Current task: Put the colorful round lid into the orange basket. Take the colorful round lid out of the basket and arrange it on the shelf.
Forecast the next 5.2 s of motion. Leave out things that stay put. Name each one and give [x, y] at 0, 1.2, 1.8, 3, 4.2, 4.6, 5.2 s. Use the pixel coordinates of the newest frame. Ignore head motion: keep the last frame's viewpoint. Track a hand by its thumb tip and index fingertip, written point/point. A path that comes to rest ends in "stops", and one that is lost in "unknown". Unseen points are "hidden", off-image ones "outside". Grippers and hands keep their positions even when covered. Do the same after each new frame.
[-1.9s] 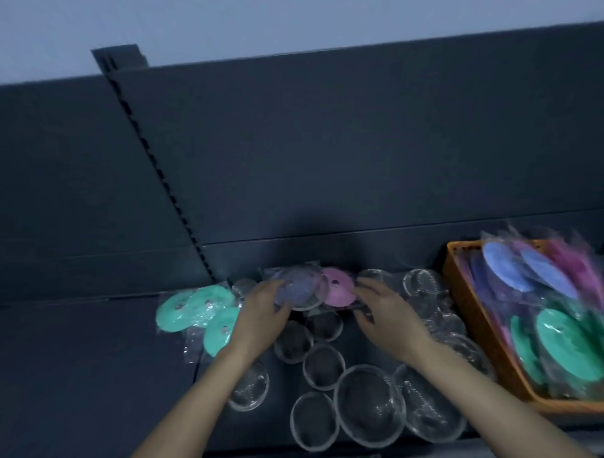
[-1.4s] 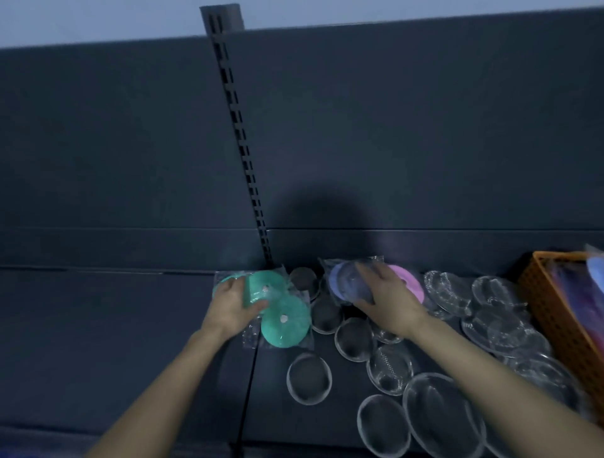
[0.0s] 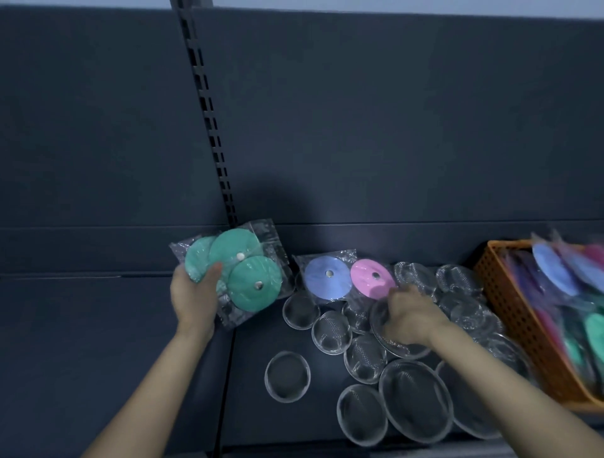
orange basket: [547, 321] [547, 321] [547, 321] [547, 321] [534, 334] [537, 333] [544, 309]
small green lid in wrapper: [200, 258] [219, 270] [242, 247] [576, 264] [545, 294] [551, 292] [555, 273]
green lid in wrapper: [255, 283] [274, 292] [301, 274] outside [577, 365] [582, 366] [589, 352]
green lid in wrapper: [236, 251] [253, 259] [278, 236] outside [594, 311] [599, 311] outside
blue lid in wrapper: [327, 278] [316, 279] [356, 246] outside outside outside outside
pink lid in wrapper: [372, 278] [321, 265] [375, 243] outside outside outside outside
blue lid in wrapper: [585, 267] [585, 267] [585, 267] [585, 267] [585, 267] [595, 271] outside
small blue lid in wrapper: [555, 267] [555, 267] [555, 267] [555, 267] [555, 267] [557, 263] [570, 239]
left hand: [218, 262]/[211, 257] [235, 273]/[230, 270] [258, 252]/[252, 246] outside/[587, 267] [595, 302]/[546, 294] [599, 304]/[562, 296] outside/[564, 277]
right hand: [379, 316]/[391, 306] [322, 302]/[321, 257] [374, 260]/[368, 244] outside outside outside outside

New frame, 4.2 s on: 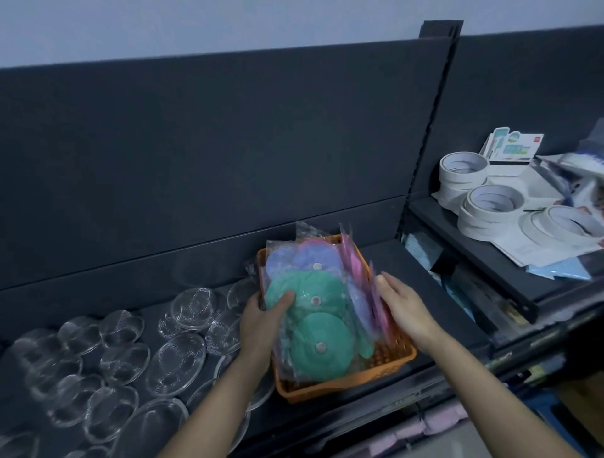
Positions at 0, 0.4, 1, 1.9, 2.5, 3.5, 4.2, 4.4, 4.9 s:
orange basket: [332, 321] [335, 320] [313, 310] outside outside outside outside outside outside
small green lid in wrapper: [281, 291] [281, 288] [248, 277] outside outside hidden outside outside outside
green lid in wrapper: [321, 347] [321, 347] [296, 341] outside outside hidden outside outside outside
green lid in wrapper: [316, 296] [316, 296] [288, 283] outside outside hidden outside outside outside
blue lid in wrapper: [363, 307] [362, 308] [343, 293] outside outside outside outside outside outside
pink lid in wrapper: [379, 307] [379, 314] [365, 297] [53, 429] outside outside outside outside outside
blue lid in wrapper: [317, 259] [319, 259] [294, 236] outside outside outside outside outside outside
small blue lid in wrapper: [284, 263] [284, 261] [252, 242] outside outside outside outside outside outside
left hand: [296, 291]/[280, 291] [298, 292]/[284, 290] [265, 279]/[253, 278] outside outside unknown
right hand: [372, 275]/[372, 273] [364, 283]/[357, 290] [350, 261]/[341, 272] [58, 414]/[21, 408] outside outside outside outside outside

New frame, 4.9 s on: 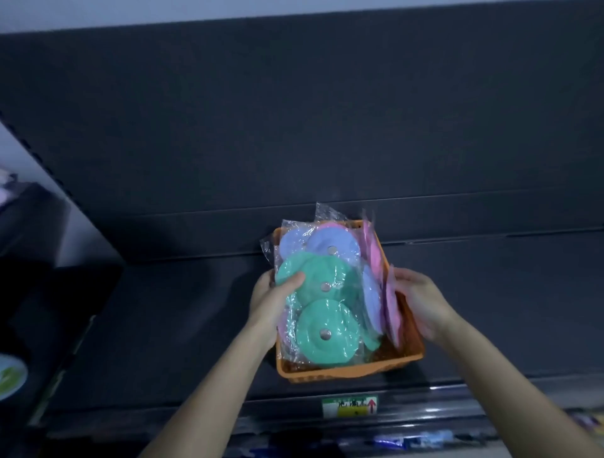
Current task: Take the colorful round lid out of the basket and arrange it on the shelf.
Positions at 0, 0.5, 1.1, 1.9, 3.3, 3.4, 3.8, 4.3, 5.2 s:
small green lid in wrapper: [291, 270] [289, 273] [288, 272] [233, 255] [128, 280] [131, 286] [146, 286] [123, 271] [123, 271]
green lid in wrapper: [327, 332] [329, 334] [330, 336] [326, 290] [206, 266] [214, 269] [228, 275] [225, 271] [217, 267]
green lid in wrapper: [326, 281] [325, 284] [318, 287] [269, 257] [117, 308] stops
pink lid in wrapper: [394, 312] [402, 316] [401, 319] [400, 325] [400, 325] [400, 325] [400, 325] [400, 325] hidden
left hand: [306, 276]/[295, 271] [306, 274]/[279, 253] [312, 277]/[292, 272] [249, 254]/[245, 246] [155, 277]/[160, 272] [152, 282]/[155, 280] [148, 287]/[142, 275] [186, 304]/[181, 288] [148, 298]/[133, 303]
right hand: [390, 290]/[375, 284] [402, 277]/[394, 289] [362, 293]/[347, 263] [335, 291]/[350, 287] [216, 275]/[217, 279] [222, 279]/[222, 281] [236, 284]/[235, 287] [235, 278]/[233, 283] [225, 281]/[223, 279]

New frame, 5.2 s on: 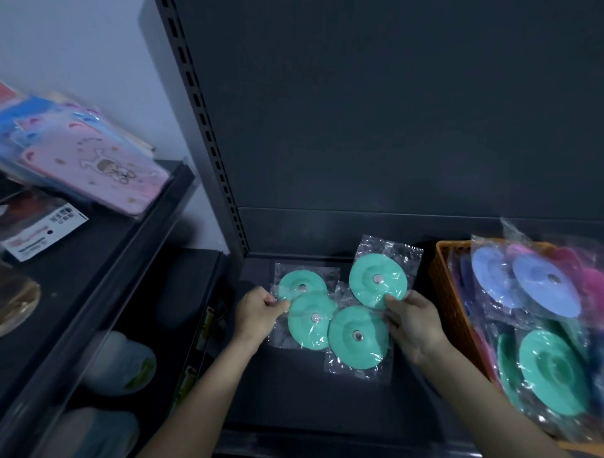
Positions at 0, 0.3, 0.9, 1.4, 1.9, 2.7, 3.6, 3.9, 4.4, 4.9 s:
green lid in wrapper: [314, 319] [303, 312] [293, 301] [294, 289] stops
green lid in wrapper: [377, 280] [366, 296] [341, 294] [296, 325] [289, 327] [278, 332] [287, 319] [291, 317] [289, 317] [300, 319]
green lid in wrapper: [359, 336] [359, 336] [359, 336] [359, 336] [384, 355] [345, 356] [290, 369] [296, 367] [291, 366] [299, 357]
left hand: [287, 302]/[275, 307] [270, 299]/[267, 295] [264, 274]/[259, 275] [267, 283]/[249, 287] [258, 310]/[246, 293] [253, 315]/[248, 313] [255, 314]/[252, 321] [264, 315]/[250, 328] [259, 330]/[257, 329] [297, 302]/[287, 281]
right hand: [384, 297]/[385, 295] [386, 300]/[380, 298] [360, 291]/[349, 277] [311, 309]/[305, 294] [367, 318]/[381, 302] [344, 317]/[339, 319] [287, 326]/[289, 301] [303, 383]/[297, 325] [293, 376]/[292, 322] [365, 319]/[363, 291]

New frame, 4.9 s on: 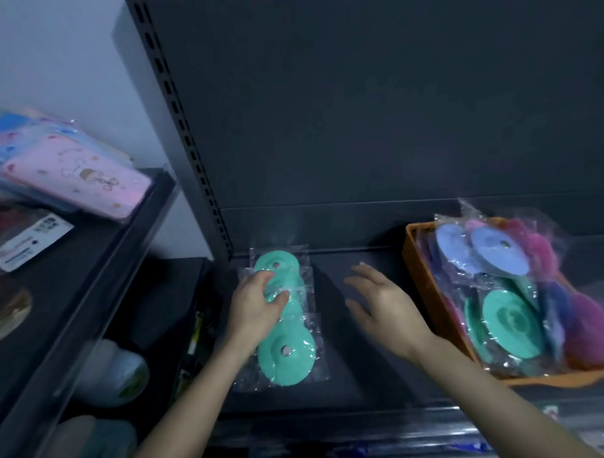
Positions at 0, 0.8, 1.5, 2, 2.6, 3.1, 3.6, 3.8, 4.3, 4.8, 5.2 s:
blue lid in wrapper: [555, 316] [555, 316] [555, 316] [555, 316] outside outside [594, 205] [519, 218] [446, 259] [504, 251] [494, 270]
pink lid in wrapper: [585, 328] hidden hidden hidden hidden hidden outside [589, 238] hidden hidden hidden
blue lid in wrapper: hidden hidden hidden hidden hidden outside outside [557, 256] [486, 290] [539, 278] [530, 288]
blue lid in wrapper: [499, 250] [499, 250] [583, 241] [569, 239] [557, 230] [543, 226] [458, 228] [427, 245] [390, 280] [452, 267] [441, 272]
small blue lid in wrapper: [456, 247] [456, 247] [529, 238] [531, 247] [515, 230] [499, 222] [426, 234] [399, 252] [367, 284] [426, 269] [418, 278]
small pink lid in wrapper: [476, 226] [476, 226] hidden hidden [553, 258] [543, 256] [481, 254] [450, 274] [413, 305] [476, 291] [470, 297]
left hand: [284, 291]/[273, 273] [497, 278]/[473, 251] [583, 234]/[529, 214] [552, 241]/[546, 230] [537, 232]/[537, 229] [517, 225]/[526, 222] [441, 237]/[440, 237] [411, 257]/[410, 256] [377, 290]/[364, 273] [440, 278]/[422, 239] [430, 283]/[422, 268]
right hand: [348, 297]/[344, 273] [578, 277]/[589, 231] outside outside outside outside outside [580, 256]/[560, 258] [501, 287]/[481, 270] [555, 270]/[538, 261] [532, 293]/[529, 271]

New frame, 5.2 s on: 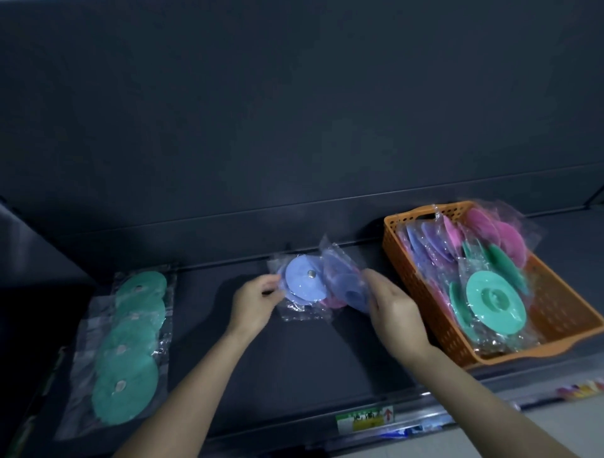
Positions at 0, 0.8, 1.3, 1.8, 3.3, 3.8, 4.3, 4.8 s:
blue lid in wrapper: [340, 274] [324, 297] [350, 295] [361, 292] [361, 292] [361, 292] [361, 292] [349, 290]
blue lid in wrapper: [353, 293] [338, 324] [383, 319] hidden [371, 320] [371, 320] [371, 320] hidden
blue lid in wrapper: [308, 278] [283, 286] [260, 306] [250, 325] [263, 319] [248, 311] [235, 307] [238, 297]
small blue lid in wrapper: [289, 285] [260, 293] [243, 296] [237, 292] [228, 288] [231, 275] stops
small pink lid in wrapper: [334, 300] [308, 271] [290, 291] [311, 282] [318, 278] stops
left hand: [285, 292]/[282, 277] [261, 305]/[251, 303] [230, 321]/[243, 300] [224, 312]/[226, 298] [207, 276]/[217, 275] [220, 273]/[226, 263] [234, 310]/[230, 265] [271, 293]/[272, 274]
right hand: [371, 294]/[365, 273] [359, 340]/[353, 310] [342, 325]/[337, 308] [320, 298]/[313, 272] [281, 295]/[267, 290] [251, 298]/[248, 272] [243, 297]/[240, 271] [352, 301]/[339, 282]

